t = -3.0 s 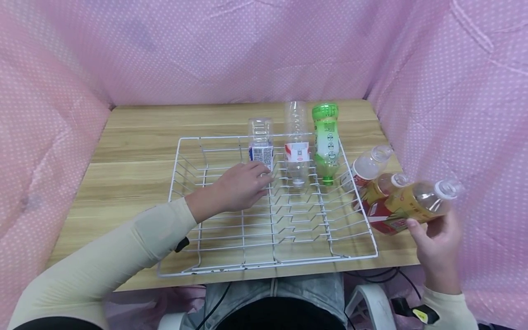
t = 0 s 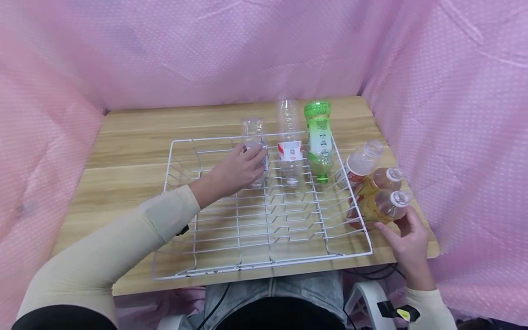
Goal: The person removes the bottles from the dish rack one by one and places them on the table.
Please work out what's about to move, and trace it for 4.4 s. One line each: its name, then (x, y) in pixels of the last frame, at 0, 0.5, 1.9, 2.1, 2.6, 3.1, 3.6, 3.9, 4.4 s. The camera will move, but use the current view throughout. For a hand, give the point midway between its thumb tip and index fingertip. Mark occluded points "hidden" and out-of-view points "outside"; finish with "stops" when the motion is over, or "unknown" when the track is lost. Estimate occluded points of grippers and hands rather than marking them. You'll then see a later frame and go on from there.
clear bottle with blue label: (255, 151) (255, 152) (255, 153) (253, 154) (251, 152) (247, 160) (258, 174) (270, 179) (276, 181)
left hand: (252, 168) (254, 168) (254, 169) (254, 168) (258, 162) (257, 171) (264, 180) (273, 184) (277, 183)
right hand: (385, 214) (383, 215) (382, 215) (394, 214) (434, 195) (377, 190) (328, 193) (318, 195) (305, 191)

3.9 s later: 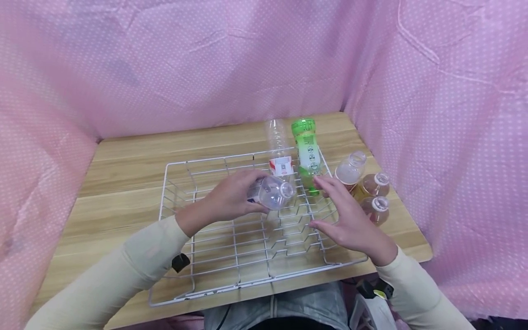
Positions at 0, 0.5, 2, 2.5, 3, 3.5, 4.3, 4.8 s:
clear bottle with blue label: (264, 191) (270, 193) (306, 184) (325, 174) (369, 144) (403, 119) (397, 131) (377, 147)
left hand: (267, 196) (271, 194) (264, 190) (235, 193) (213, 186) (184, 192) (167, 191) (168, 193)
right hand: (311, 203) (298, 200) (314, 180) (335, 167) (382, 137) (423, 110) (412, 125) (389, 141)

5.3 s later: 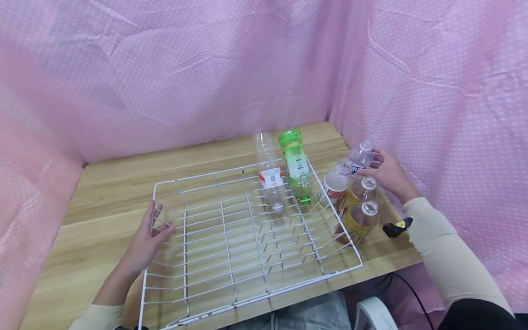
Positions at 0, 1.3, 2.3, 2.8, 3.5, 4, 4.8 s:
clear bottle with red-and-white label: (270, 173) (270, 173) (271, 171) (270, 170) (273, 177) (278, 190) (285, 197)
left hand: (157, 212) (207, 188) (273, 169) (277, 173) (278, 179) (278, 194) (290, 200)
right hand: (364, 158) (387, 161) (323, 233) (321, 234) (323, 221) (317, 212) (308, 205)

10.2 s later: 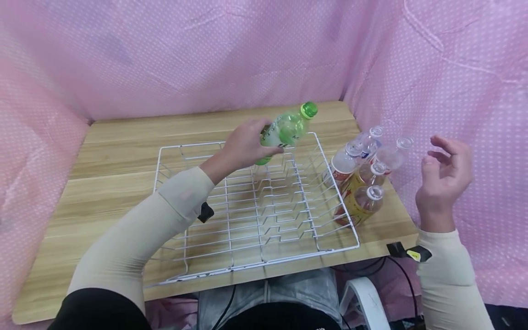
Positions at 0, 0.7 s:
right hand: (434, 148) (367, 153)

